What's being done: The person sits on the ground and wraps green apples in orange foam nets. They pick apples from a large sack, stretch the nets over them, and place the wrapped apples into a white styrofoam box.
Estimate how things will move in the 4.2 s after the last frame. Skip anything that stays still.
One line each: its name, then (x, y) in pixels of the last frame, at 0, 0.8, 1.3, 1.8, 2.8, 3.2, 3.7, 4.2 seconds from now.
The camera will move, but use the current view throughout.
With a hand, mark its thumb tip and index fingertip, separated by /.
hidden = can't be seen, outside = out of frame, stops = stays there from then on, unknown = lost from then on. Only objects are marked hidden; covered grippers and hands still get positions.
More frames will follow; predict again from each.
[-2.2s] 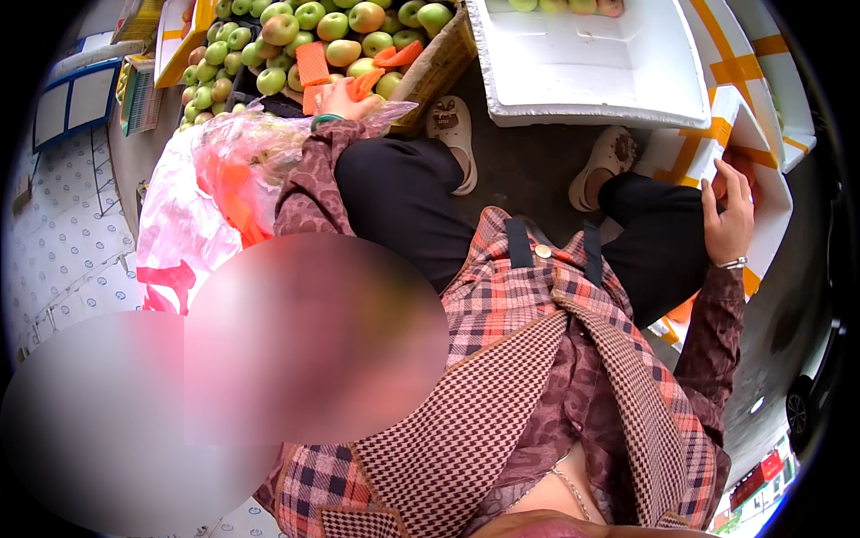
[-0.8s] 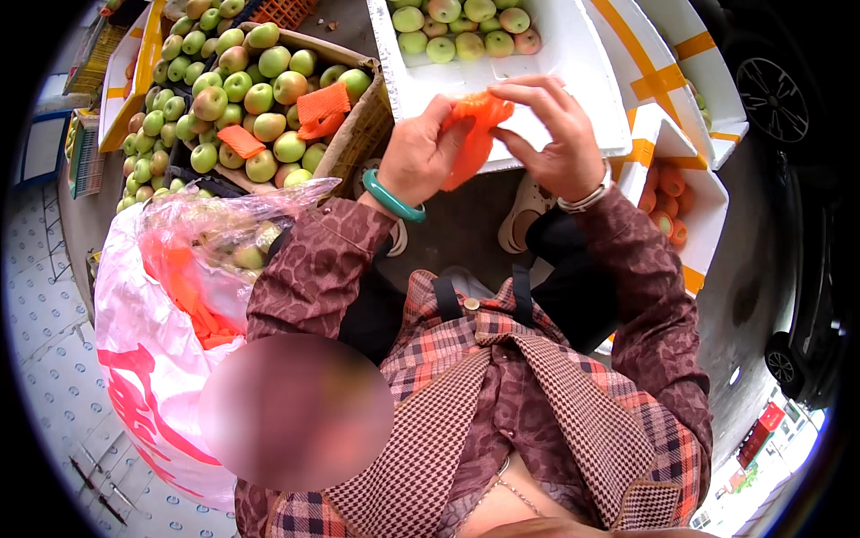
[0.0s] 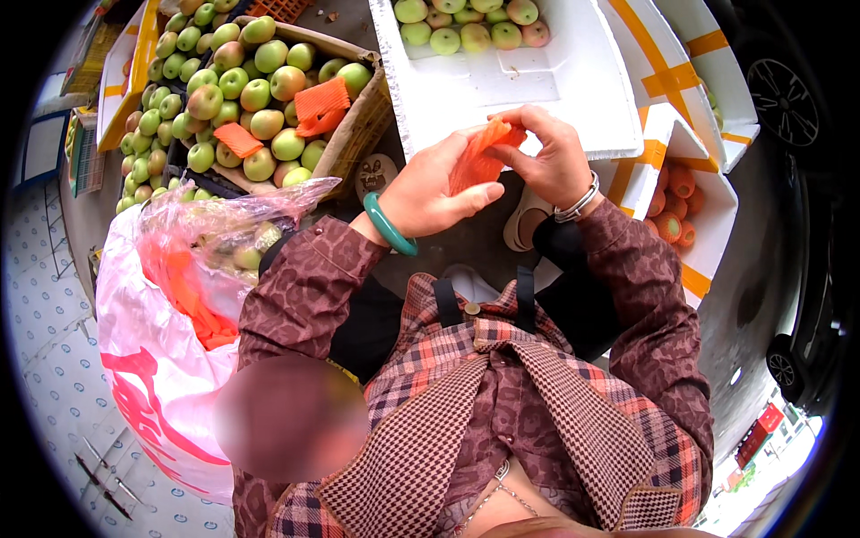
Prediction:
orange foam net: (484, 155) (517, 146) (470, 211) (469, 195) (507, 148) (513, 143) (562, 82) (502, 12)
left hand: (488, 179)/(496, 133) (459, 130)/(468, 128) (475, 142)/(489, 149) (471, 160)/(489, 149) (446, 206)/(451, 167) (445, 205)/(450, 168) (433, 207)/(444, 165) (415, 197)/(433, 140)
right hand: (495, 149)/(499, 119) (510, 135)/(500, 125) (521, 186)/(464, 172) (521, 186)/(475, 150) (495, 187)/(499, 166) (493, 186)/(508, 162) (534, 120)/(556, 101) (502, 39)/(498, 24)

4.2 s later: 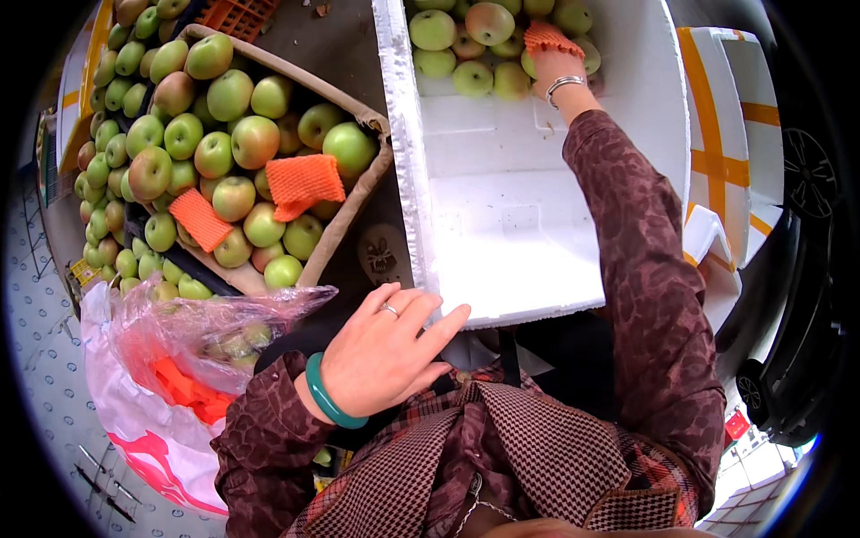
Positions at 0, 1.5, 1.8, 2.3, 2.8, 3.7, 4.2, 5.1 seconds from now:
orange foam net: (551, 39) (558, 429) (546, 454) (539, 448) (534, 438) (509, 434) (548, 441) hidden
green apple: hidden (518, 426) (527, 469) (526, 461) (533, 439) (510, 434) (547, 441) hidden
left hand: (436, 367)/(465, 308) (505, 413)/(523, 385) (496, 440)/(529, 419) (491, 455)/(515, 422) (506, 465)/(512, 465) (490, 403)/(510, 390) (538, 433)/(555, 406) (206, 305)/(201, 284)
right hand: (543, 74)/(541, 53) (511, 451)/(547, 431) (533, 512)/(547, 458) (529, 498)/(535, 442) (519, 436)/(562, 397) (491, 465)/(552, 438) (585, 443)/(585, 433) (658, 344)/(652, 344)

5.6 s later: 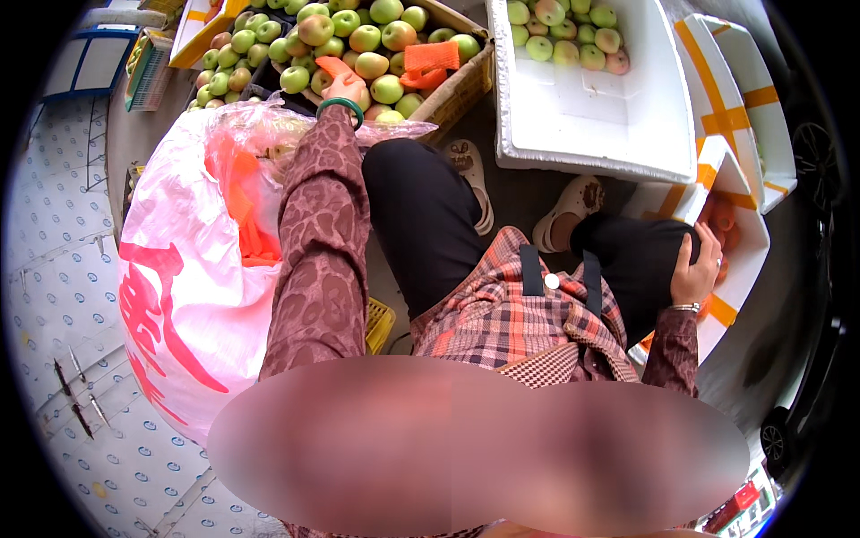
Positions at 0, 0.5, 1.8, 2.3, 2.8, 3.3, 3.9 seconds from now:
orange foam net: (332, 67) (436, 69) (566, 280) (534, 256) (556, 253) (565, 261) (600, 99)
left hand: (363, 81)/(349, 73) (397, 81)/(382, 61) (557, 241)/(557, 221) (548, 203)/(550, 204) (573, 201)/(575, 211) (589, 208)/(590, 221) (456, 26)/(467, 22)
right hand: (690, 236)/(701, 225) (660, 219)/(673, 197) (566, 238)/(571, 231) (578, 241)/(560, 231) (601, 270)/(580, 234) (587, 289)/(562, 254) (585, 114)/(584, 108)

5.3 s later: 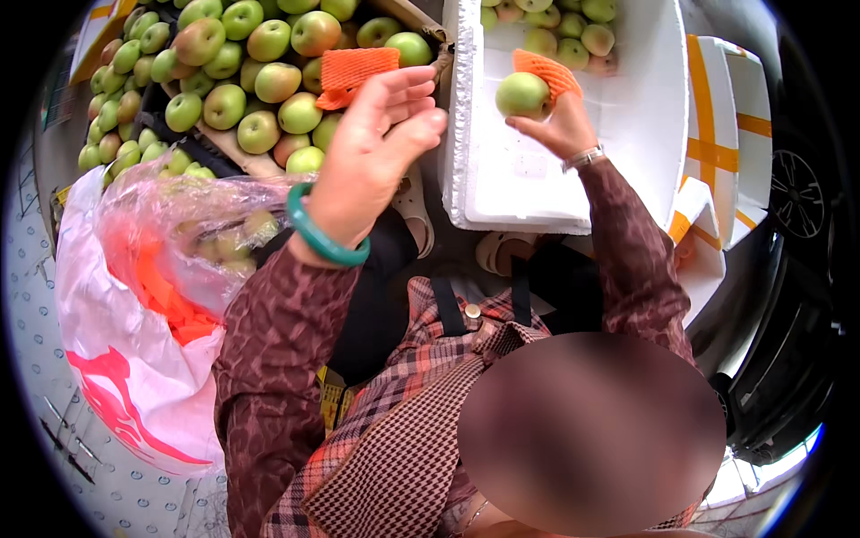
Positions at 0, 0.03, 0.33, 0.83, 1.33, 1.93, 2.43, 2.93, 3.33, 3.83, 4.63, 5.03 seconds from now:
orange foam net: (547, 74) (551, 72) (612, 158) (572, 304) (543, 398) (549, 354) (549, 385) (514, 303) (526, 319) (544, 321) (556, 345) (566, 355)
green apple: (523, 95) (524, 98) (504, 168) (526, 316) (515, 425) (531, 379) (547, 386) (514, 304) (526, 319) (544, 321) (556, 345) (566, 355)
left hand: (440, 119)/(431, 76) (459, 128)/(439, 77) (501, 157)/(511, 105) (519, 312)/(539, 267) (496, 370)/(545, 361) (498, 343)/(487, 330) (526, 390)/(540, 353) (488, 270)/(525, 269) (505, 280)/(545, 272) (534, 326)/(552, 296) (539, 333)/(564, 283) (542, 338)/(587, 305)
right hand: (512, 121)/(523, 79) (515, 125)/(526, 78) (520, 241)/(589, 141) (506, 342)/(545, 302) (517, 473)/(533, 401) (525, 428)/(555, 352) (532, 389)/(587, 337) (576, 373)/(605, 318) (576, 319)/(560, 301) (593, 289)/(571, 281) (595, 348)/(589, 321) (634, 346)/(610, 338)

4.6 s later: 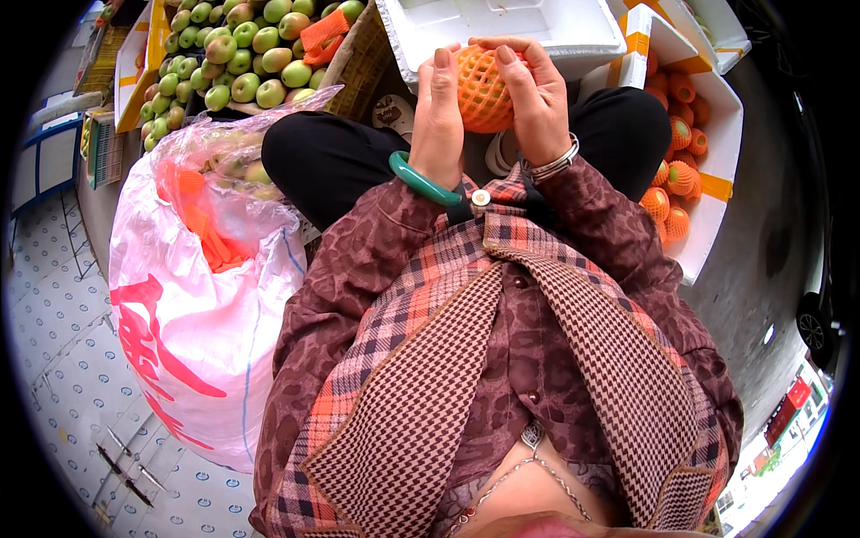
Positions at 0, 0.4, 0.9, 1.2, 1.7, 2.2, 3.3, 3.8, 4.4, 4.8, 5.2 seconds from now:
orange foam net: (482, 89) (480, 74) (504, 50) (505, 49) (516, 37) (464, 46) (469, 68) (485, 61) (498, 57) (538, 50) (584, 68)
green apple: (482, 89) (480, 74) (504, 50) (505, 49) (516, 37) (467, 46) (469, 68) (485, 61) (498, 57) (538, 50) (584, 68)
left hand: (430, 57)/(459, 43) (410, 39)/(456, 23) (435, 29)/(452, 3) (530, 71)/(482, 8) (456, 46)/(461, 12) (386, 33)/(431, 8) (400, 36)/(448, 28) (414, 39)/(464, 32) (425, 41)/(475, 41) (448, 53)/(478, 47) (488, 74)/(495, 52)
right hand: (502, 57)/(485, 45) (524, 26)/(490, 29) (549, 18)/(515, 14) (551, 18)/(499, 15) (532, 7)/(509, 2) (526, 72)/outside (508, 44)/(497, 38) (546, 31)/(492, 25) (485, 113)/(523, 26) (556, 58)/(527, 31) (588, 70)/(537, 54)

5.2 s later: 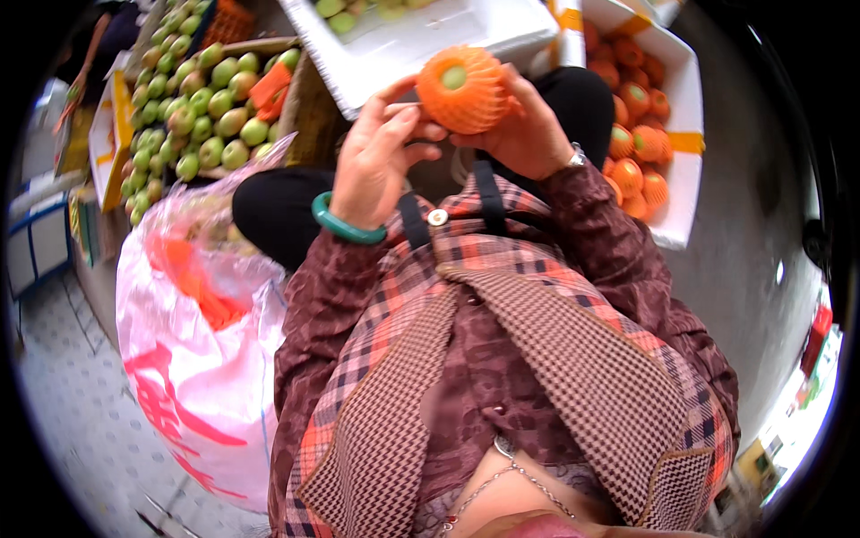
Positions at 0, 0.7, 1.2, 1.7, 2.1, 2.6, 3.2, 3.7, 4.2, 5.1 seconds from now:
orange foam net: (462, 90) (661, 185) (690, 185) stops
green apple: (462, 90) (661, 185) (690, 185) stops
orange foam net: (270, 85) (270, 85) (270, 85) (270, 85) (278, 85) (282, 84) (398, 135) (418, 190) (432, 193) (459, 165)
left hand: (403, 110)/(412, 81) (322, 127)/(338, 105) (258, 135)/(266, 115) (258, 136)/(257, 123) (269, 106)/(264, 90) (303, 88)/(303, 89) (397, 131)/(391, 105) (416, 176)/(420, 149) (425, 168)/(432, 153) (441, 104)/(456, 114)
right hand: (510, 72)/(457, 70) (676, 184)/(668, 186) (662, 140)/(661, 132) (592, 73)/(595, 61) (594, 79)/(598, 69) (587, 88)/(592, 79) (483, 111)/(483, 77) (428, 177)/(429, 154) (437, 176)/(435, 163) (484, 159)/(484, 147)

